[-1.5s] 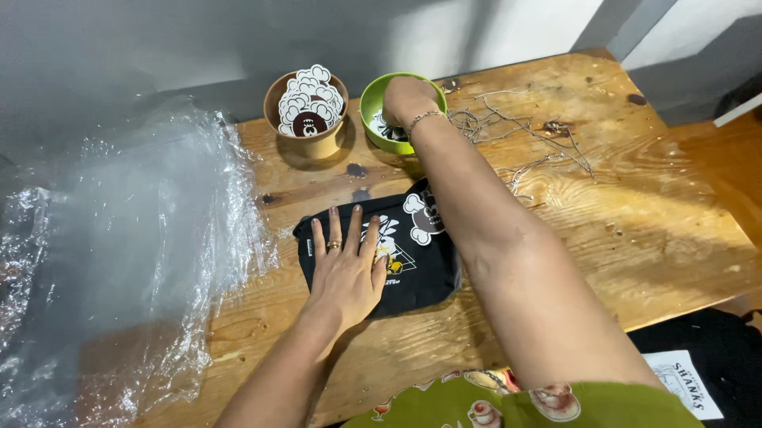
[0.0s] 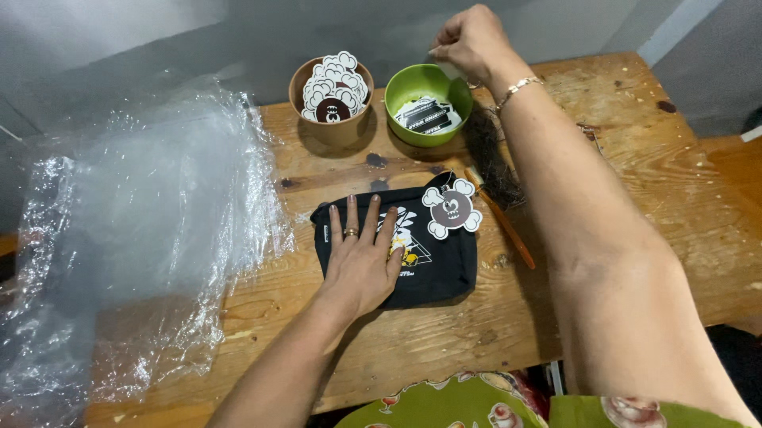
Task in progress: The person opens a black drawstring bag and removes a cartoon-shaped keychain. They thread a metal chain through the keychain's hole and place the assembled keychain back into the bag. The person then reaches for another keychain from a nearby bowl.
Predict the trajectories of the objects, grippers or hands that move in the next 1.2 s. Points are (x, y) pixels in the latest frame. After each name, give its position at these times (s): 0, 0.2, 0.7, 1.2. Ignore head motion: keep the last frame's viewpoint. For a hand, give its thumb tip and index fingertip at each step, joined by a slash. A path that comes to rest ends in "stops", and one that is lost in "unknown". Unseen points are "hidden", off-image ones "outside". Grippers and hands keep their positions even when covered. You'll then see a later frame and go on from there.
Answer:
small black label with white lettering: (449, 69) (433, 69) (422, 222) (411, 233)
left hand: (402, 249)/(393, 208) (404, 248)/(392, 212) (388, 222)/(402, 214) (392, 233)/(395, 229)
right hand: (427, 56)/(430, 51) (426, 54)/(425, 52) (451, 229)/(442, 222) (430, 236)/(427, 230)

